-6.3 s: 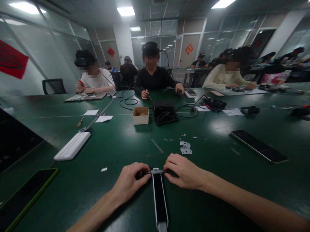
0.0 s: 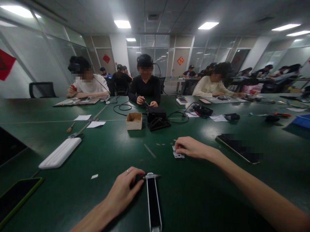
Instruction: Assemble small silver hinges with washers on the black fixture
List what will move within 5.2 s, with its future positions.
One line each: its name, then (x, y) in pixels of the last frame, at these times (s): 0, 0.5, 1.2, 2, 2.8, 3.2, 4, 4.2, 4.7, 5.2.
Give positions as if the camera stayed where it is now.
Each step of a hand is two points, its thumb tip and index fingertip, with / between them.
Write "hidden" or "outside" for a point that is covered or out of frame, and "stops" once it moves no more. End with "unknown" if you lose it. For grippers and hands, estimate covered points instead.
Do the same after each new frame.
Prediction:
silver hinge bracket: (176, 149) (193, 147) (146, 179) (139, 181) (143, 176) (141, 172) (138, 175) stops
silver hinge bracket: (179, 155) (179, 155) (179, 155) (179, 155) (179, 155) (179, 155) (179, 155) (179, 155) (185, 158) (181, 163)
black and silver fixture with cross shaft: (154, 202) (154, 201) (154, 207) (156, 203) (155, 204) (153, 200) (152, 196) stops
left hand: (141, 179)/(146, 177) (141, 180)/(146, 176) (143, 178)/(145, 171) (136, 176)/(140, 176) (140, 182)/(145, 180) (142, 179)/(144, 177) (141, 177)/(142, 176) stops
right hand: (177, 151)/(177, 151) (196, 150)/(196, 150) (153, 180)/(147, 182) (160, 177)/(158, 177) (161, 180)/(159, 179) (226, 138)/(226, 137) (253, 148)/(250, 147) (248, 141)/(245, 139) (182, 155)/(180, 153) (180, 160)/(177, 160)

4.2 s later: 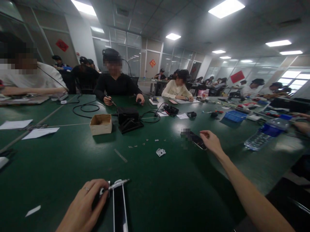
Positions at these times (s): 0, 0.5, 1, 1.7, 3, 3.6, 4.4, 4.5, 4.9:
silver hinge bracket: (160, 152) (155, 158) (151, 164) (134, 185) (130, 182) stops
black and silver fixture with cross shaft: (120, 209) (119, 206) (118, 209) (120, 216) stops
small silver washer: (147, 140) (147, 140) (147, 140) (147, 140) (147, 140) (147, 143) (129, 168) (127, 175) hidden
right hand: (201, 134)/(199, 133) (153, 156)/(151, 154) (150, 161)/(148, 161) (133, 181)/(127, 185) (135, 164)/(132, 160) (151, 145)/(147, 146) (136, 169)/(130, 170) (133, 175)/(128, 177) (132, 181)/(127, 182)

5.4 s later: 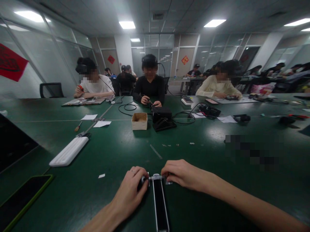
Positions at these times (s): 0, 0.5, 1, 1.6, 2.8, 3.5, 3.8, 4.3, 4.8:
black and silver fixture with cross shaft: (160, 203) (159, 204) (159, 203) (159, 203) (160, 203) (160, 204) (159, 204) (159, 209) (160, 205)
small silver washer: (178, 144) (178, 144) (178, 144) (178, 144) (178, 144) (173, 153) (170, 158) (151, 184) hidden
left hand: (146, 180)/(150, 181) (145, 179)/(149, 180) (145, 180)/(149, 181) (145, 179)/(149, 180) (146, 179)/(150, 179) (145, 179)/(150, 177) (145, 178)/(148, 170) (151, 186)/(153, 183) (145, 178)/(150, 176)
right hand: (167, 180)/(161, 178) (166, 180)/(161, 176) (166, 181)/(161, 174) (166, 180)/(162, 177) (165, 182)/(161, 176) (179, 149)/(179, 150) (172, 158)/(171, 159) (151, 187)/(153, 183) (160, 174)/(161, 173)

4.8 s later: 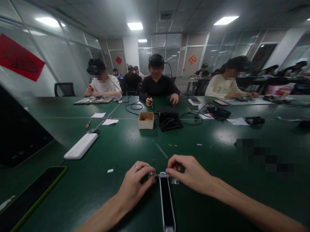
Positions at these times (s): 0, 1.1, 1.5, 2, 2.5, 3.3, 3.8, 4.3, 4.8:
black and silver fixture with cross shaft: (167, 202) (166, 195) (167, 194) (167, 196) (167, 199) stops
small silver nut: (198, 144) (198, 144) (197, 143) (195, 142) (174, 170) (172, 174) stops
right hand: (166, 172)/(168, 172) (173, 179)/(173, 177) (199, 144)/(197, 139) (197, 144)/(195, 145) (176, 174)/(173, 174) (173, 178)/(172, 175) (173, 174)/(171, 175) (174, 179)/(173, 173) (175, 173)/(173, 173)

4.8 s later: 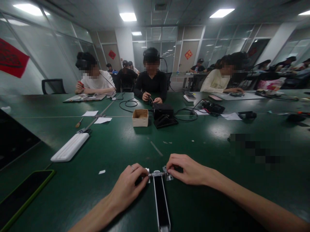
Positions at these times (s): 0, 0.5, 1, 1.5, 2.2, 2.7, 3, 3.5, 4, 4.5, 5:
small silver nut: (193, 140) (193, 140) (192, 139) (166, 159) (149, 176) (148, 176) (148, 176) (148, 175) (148, 175) (149, 176) (147, 177)
right hand: (169, 171)/(167, 172) (170, 171)/(166, 173) (194, 140)/(191, 138) (169, 161)/(166, 161) (161, 179)/(158, 176) (169, 176)/(167, 175) (170, 176)/(167, 175) (170, 176)/(167, 176) (170, 176)/(167, 176) (169, 176)/(166, 175) (169, 177)/(165, 177)

